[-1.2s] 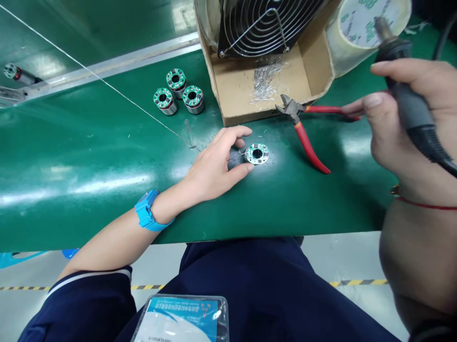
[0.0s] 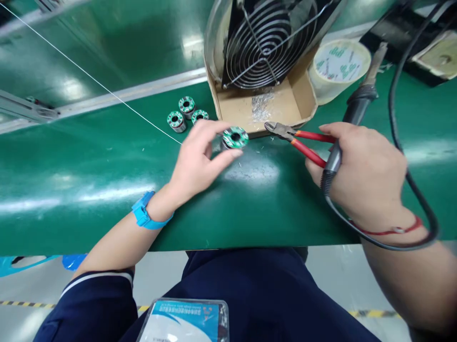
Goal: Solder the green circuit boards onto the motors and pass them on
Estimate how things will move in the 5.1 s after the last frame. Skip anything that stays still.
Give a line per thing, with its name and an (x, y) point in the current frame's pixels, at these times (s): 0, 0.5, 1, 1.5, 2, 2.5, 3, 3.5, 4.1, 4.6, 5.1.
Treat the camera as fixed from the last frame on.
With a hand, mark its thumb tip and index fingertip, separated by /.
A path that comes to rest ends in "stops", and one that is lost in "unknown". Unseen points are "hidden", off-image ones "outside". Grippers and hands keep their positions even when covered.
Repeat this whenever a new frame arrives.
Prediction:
soldering iron: (348, 123) (349, 129) (349, 127) (349, 174) (313, 181) (297, 188) (262, 171) (332, 192) (326, 197) (327, 195) (336, 152)
solder wire: (161, 129) (161, 129) (161, 129) (161, 129) (161, 129) (161, 129) (173, 159) (176, 145) (178, 147) (180, 151) (180, 151)
motor with green circuit board: (234, 139) (134, 69) (88, 64) stops
motor with green circuit board: (176, 122) (176, 122) (174, 124) (225, 168) (256, 193) (254, 196) (247, 169) stops
left hand: (239, 150)/(231, 129) (148, 77)/(143, 72) (185, 138)/(180, 117) (234, 183)/(233, 161) (272, 216)/(264, 182) (270, 216)/(263, 183) (230, 177)/(232, 162) (224, 173)/(233, 173) (233, 174)/(245, 164) (239, 176)/(250, 162) (240, 180)/(248, 154)
right hand: (301, 155)/(317, 132) (329, 126)/(326, 109) (316, 131)/(340, 90) (299, 160)/(301, 129) (262, 177)/(258, 146) (262, 182)/(253, 164) (251, 175)/(239, 154) (303, 187)/(302, 171) (301, 193)/(299, 178) (300, 188)/(297, 176) unknown

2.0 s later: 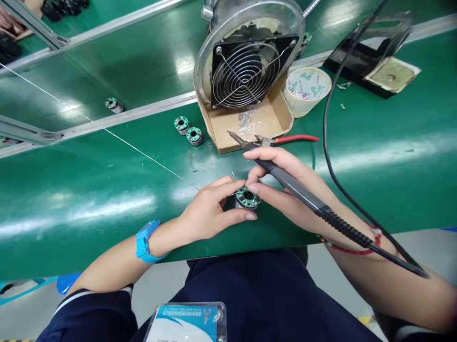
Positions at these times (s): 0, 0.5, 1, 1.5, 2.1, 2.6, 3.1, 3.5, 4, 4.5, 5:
soldering iron: (291, 185) (279, 192) (252, 178) (310, 194) (306, 198) (306, 196) (313, 158) (317, 139) (317, 171) (296, 179) (304, 141)
red-handled cutting pliers: (277, 143) (277, 143) (277, 143) (277, 143) (277, 143) (277, 143) (277, 143) (280, 151) (294, 178) (267, 186) (271, 144)
solder wire: (168, 170) (168, 170) (171, 172) (174, 160) (176, 161) (178, 165) stops
motor with green circuit board: (247, 199) (245, 202) (239, 178) (238, 178) (238, 178) (238, 178) (236, 178) (238, 181) (236, 184) (233, 183) (134, 87)
left hand: (262, 219)/(254, 188) (260, 219)/(254, 189) (225, 186)/(226, 172) (219, 182)/(227, 182) (227, 183)/(237, 173) (233, 185)/(241, 171) (234, 188)/(239, 163) (237, 191)/(246, 171) (245, 194)/(240, 179) (243, 193)/(238, 177) (150, 99)/(143, 93)
right hand: (250, 184)/(244, 158) (251, 189)/(241, 174) (244, 183)/(231, 165) (287, 191)/(284, 177) (287, 197)/(283, 183) (285, 192)/(281, 182) unknown

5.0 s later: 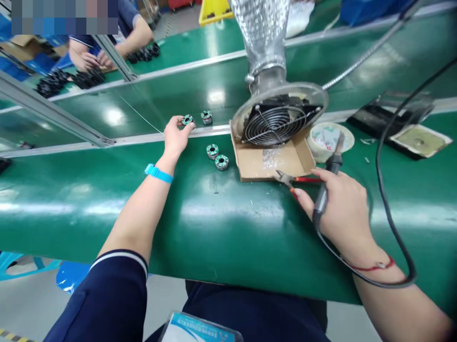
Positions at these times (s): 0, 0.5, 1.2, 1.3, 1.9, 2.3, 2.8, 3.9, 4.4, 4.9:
soldering iron: (326, 185) (341, 187) (363, 213) (351, 224) (322, 229) (316, 232) (315, 231) (294, 233) (272, 216) (341, 243)
solder wire: (149, 123) (149, 123) (149, 123) (149, 123) (149, 123) (149, 123) (149, 123) (149, 123) (193, 171) (207, 164)
motor with green circuit board: (187, 121) (162, 127) stops
motor with green circuit board: (206, 117) (195, 115) (210, 190) (229, 202) (272, 230) (273, 232) (273, 230) (258, 211) (258, 206) (262, 207)
left hand: (191, 126)/(186, 120) (199, 118)/(193, 108) (213, 199)/(214, 187) (232, 212)/(231, 196) (284, 252)/(278, 224) (287, 254)/(279, 224) (286, 251)/(281, 223) (256, 210)/(258, 206) (235, 204)/(241, 195) (245, 203)/(256, 196)
right hand: (294, 189)/(307, 173) (324, 178)/(329, 160) (327, 195)/(331, 178) (312, 205)/(312, 182) (277, 216)/(275, 188) (278, 220)/(276, 198) (279, 220)/(277, 198) (262, 222)/(268, 197) (267, 211)/(257, 198) (322, 231)/(312, 219)

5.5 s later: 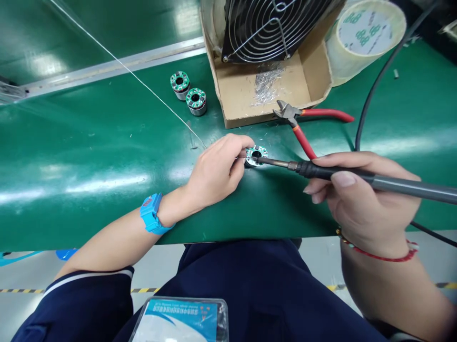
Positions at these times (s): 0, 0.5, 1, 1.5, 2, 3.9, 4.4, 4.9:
soldering iron: (353, 178) (355, 163) (383, 108) (348, 125) (334, 166) hidden hidden hidden
red-handled cutting pliers: (301, 120) (301, 120) (301, 120) (306, 135) (290, 165) (287, 133) stops
solder wire: (182, 121) (92, 133) stops
motor with green circuit board: (256, 157) (254, 156) (254, 156) (251, 157) (250, 158) outside stops
motor with green circuit board: hidden hidden hidden hidden hidden (230, 10) outside (137, 112)
left hand: (237, 158)/(253, 152) (247, 167)/(259, 147) (249, 171)/(259, 141) (253, 171)/(256, 150) (252, 170)/(250, 151) (236, 27)/(240, 3) (225, 5)/outside (149, 112)/(143, 102)
right hand: (328, 171)/(316, 158) (331, 155)/(316, 150) (346, 113)/(359, 74) (308, 155)/(316, 129) (299, 177)/(304, 160) unknown

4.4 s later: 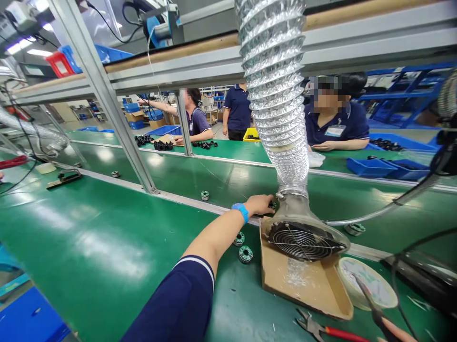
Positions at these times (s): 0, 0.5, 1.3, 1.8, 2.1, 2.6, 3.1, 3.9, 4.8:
motor with green circuit board: (273, 204) (210, 233) (224, 283) (229, 293) (231, 294) outside outside outside outside
left hand: (276, 210)/(274, 203) (217, 238)/(215, 229) (231, 297)/(227, 275) (230, 310)/(235, 284) (229, 309)/(238, 290) outside outside outside outside

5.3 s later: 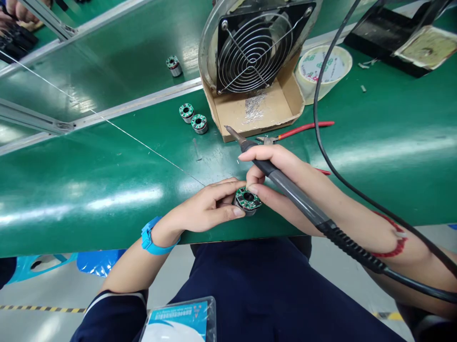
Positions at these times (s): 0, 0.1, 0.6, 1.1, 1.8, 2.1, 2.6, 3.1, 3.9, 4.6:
soldering iron: (291, 190) (291, 190) (290, 187) (298, 182) (264, 185) (245, 174) (264, 178) (261, 184) (334, 173) (319, 164)
solder wire: (179, 167) (179, 167) (179, 167) (179, 167) (179, 167) (179, 167) (179, 167) (142, 122) (171, 145) (183, 149)
motor with green circuit board: (248, 199) (248, 199) (246, 197) (239, 182) (249, 171) (246, 168) (240, 161) (243, 160) (246, 160) (246, 160)
motor with green circuit board: (174, 66) (174, 66) (174, 66) (174, 66) (174, 66) (110, 78) (154, 125) (169, 131) stops
left hand: (248, 215)/(258, 193) (247, 215)/(258, 193) (247, 212)/(257, 189) (247, 200)/(240, 176) (172, 114)/(161, 103) (134, 83)/(122, 75) (170, 133)/(160, 111) (201, 144)/(222, 139) (228, 168)/(232, 171) (234, 162)/(238, 155)
right hand: (253, 183)/(239, 160) (255, 184)/(239, 162) (252, 184)/(241, 159) (255, 181)/(255, 149) (252, 173)/(244, 163) (255, 166)/(232, 159) (248, 170)/(238, 158) (232, 184)/(230, 155) (301, 169)/(298, 156) (299, 162)/(294, 155)

